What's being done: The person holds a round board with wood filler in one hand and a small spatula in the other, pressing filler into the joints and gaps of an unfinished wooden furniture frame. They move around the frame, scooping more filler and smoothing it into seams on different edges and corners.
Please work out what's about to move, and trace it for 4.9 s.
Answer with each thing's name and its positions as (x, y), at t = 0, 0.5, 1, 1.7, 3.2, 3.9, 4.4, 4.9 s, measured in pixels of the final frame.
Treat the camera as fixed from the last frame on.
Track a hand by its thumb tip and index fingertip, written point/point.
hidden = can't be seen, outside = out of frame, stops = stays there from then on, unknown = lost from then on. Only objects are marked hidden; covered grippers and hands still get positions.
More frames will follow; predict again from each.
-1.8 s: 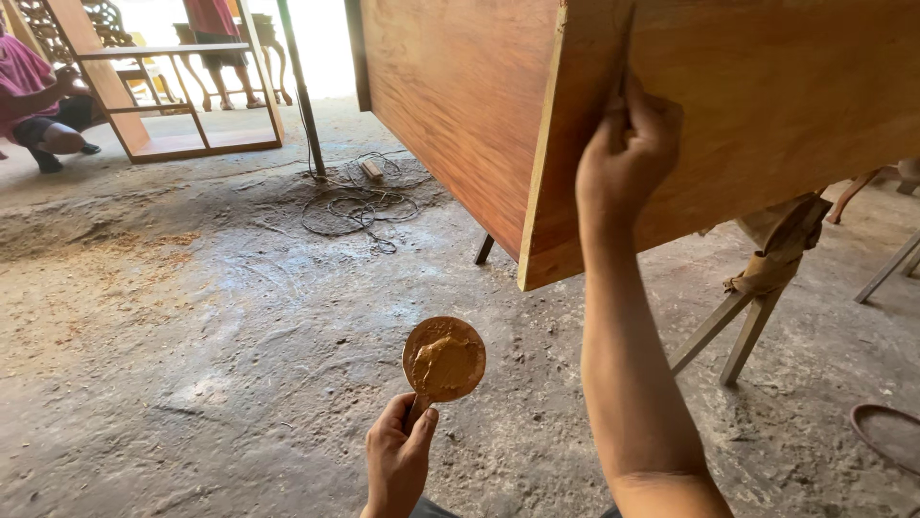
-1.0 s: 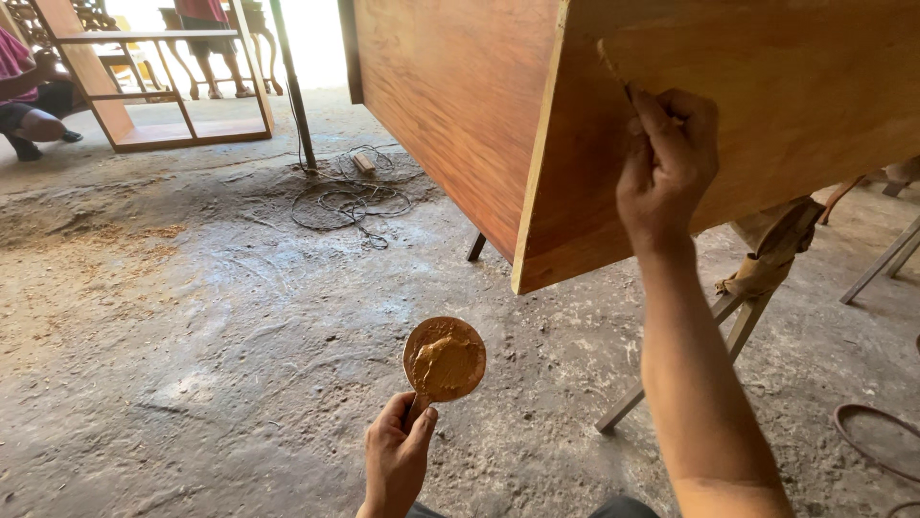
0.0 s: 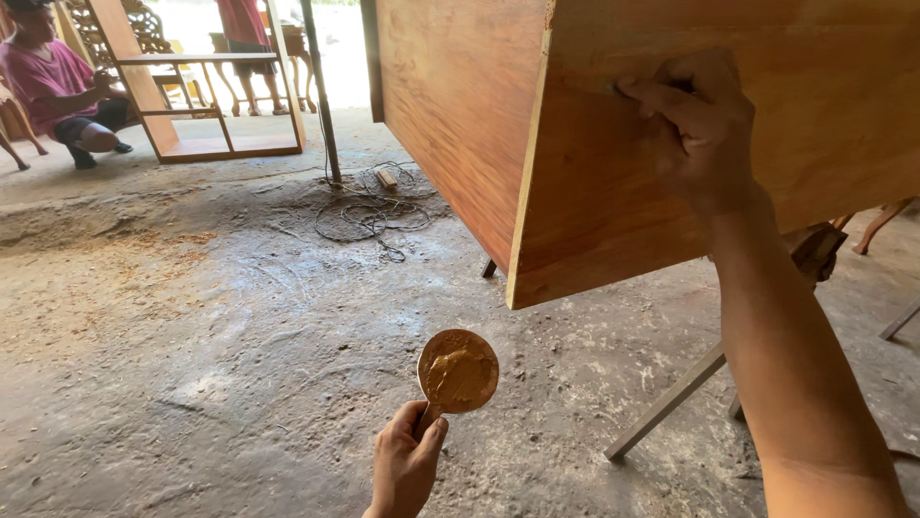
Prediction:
round handled board with wood filler: (457, 371) (471, 365) (423, 272) outside (391, 37) (417, 79) (408, 88) (333, 155)
small black-handled spatula: (627, 89) (611, 108) (611, 148) (622, 248) (571, 158) (555, 125) (590, 169) (523, 188)
left hand: (445, 412)/(440, 405) (458, 405)/(452, 402) (416, 318)/(412, 312) outside (313, 37)/(326, 47) (346, 81)/(354, 94) (340, 98)/(349, 110) (268, 159)/(275, 169)
right hand: (658, 100)/(626, 95) (650, 111)/(615, 111) (633, 147)/(629, 129) (623, 260)/(616, 245) (563, 156)/(585, 152) (534, 147)/(554, 119) (581, 184)/(566, 145) (513, 214)/(528, 176)

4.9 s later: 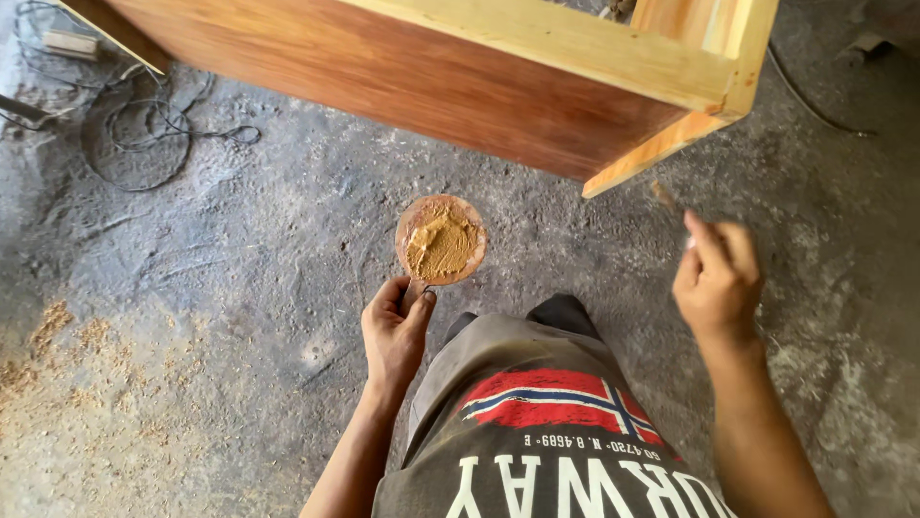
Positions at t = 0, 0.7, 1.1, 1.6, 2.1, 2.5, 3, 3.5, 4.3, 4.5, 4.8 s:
round handled board with wood filler: (440, 240) (413, 266) (410, 259) (424, 226) (459, 198) (468, 184) (461, 189) (452, 190) (433, 170) (418, 142) (393, 64)
small black-handled spatula: (678, 213) (672, 216) (711, 199) (833, 137) (780, 143) (766, 94) (795, 76) (749, 105) (730, 98) (772, 63) (770, 68)
left hand: (429, 294)/(424, 289) (399, 312)/(398, 314) (395, 306)/(394, 304) (412, 273)/(411, 272) (451, 250)/(446, 247) (457, 239)/(452, 236) (453, 241)/(448, 240) (446, 241)/(443, 238) (430, 230)/(421, 222) (417, 210)/(407, 202) (393, 138)/(384, 130)
right hand: (696, 239)/(690, 214) (678, 248)/(681, 228) (721, 227)/(720, 214) (835, 168)/(826, 164) (796, 164)/(797, 151) (784, 116)/(779, 90) (838, 92)/(814, 77) (801, 110)/(773, 100) (774, 102)/(762, 81) (785, 93)/(776, 72) (786, 90)/(781, 72)

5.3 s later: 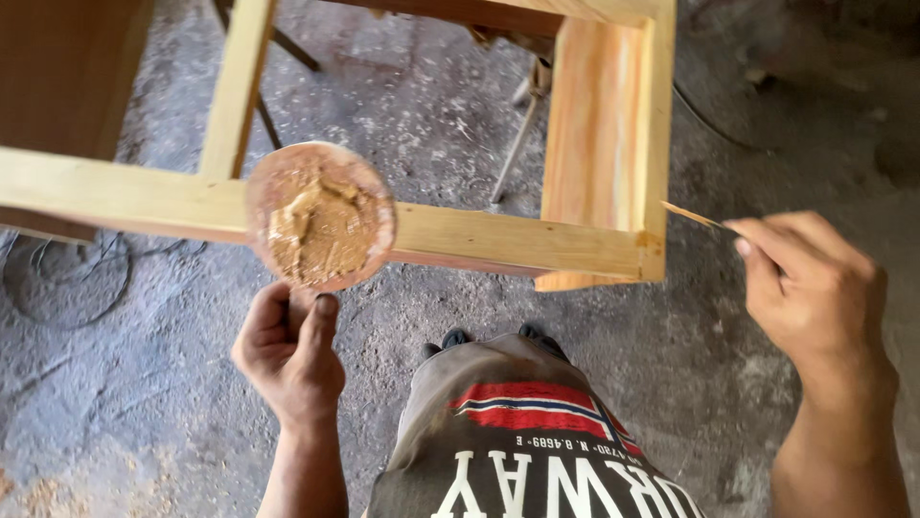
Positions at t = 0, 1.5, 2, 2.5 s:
round handled board with wood filler: (321, 217) (348, 280) (323, 336) (182, 349)
small black-handled spatula: (716, 226) (669, 174) (597, 210) (466, 243)
left hand: (327, 299)/(312, 283) (351, 345)/(350, 338) (332, 400)/(329, 390) (185, 411)/(193, 400)
right hand: (745, 252)/(736, 233) (671, 175)/(661, 148) (601, 182)/(593, 167) (466, 233)/(457, 224)

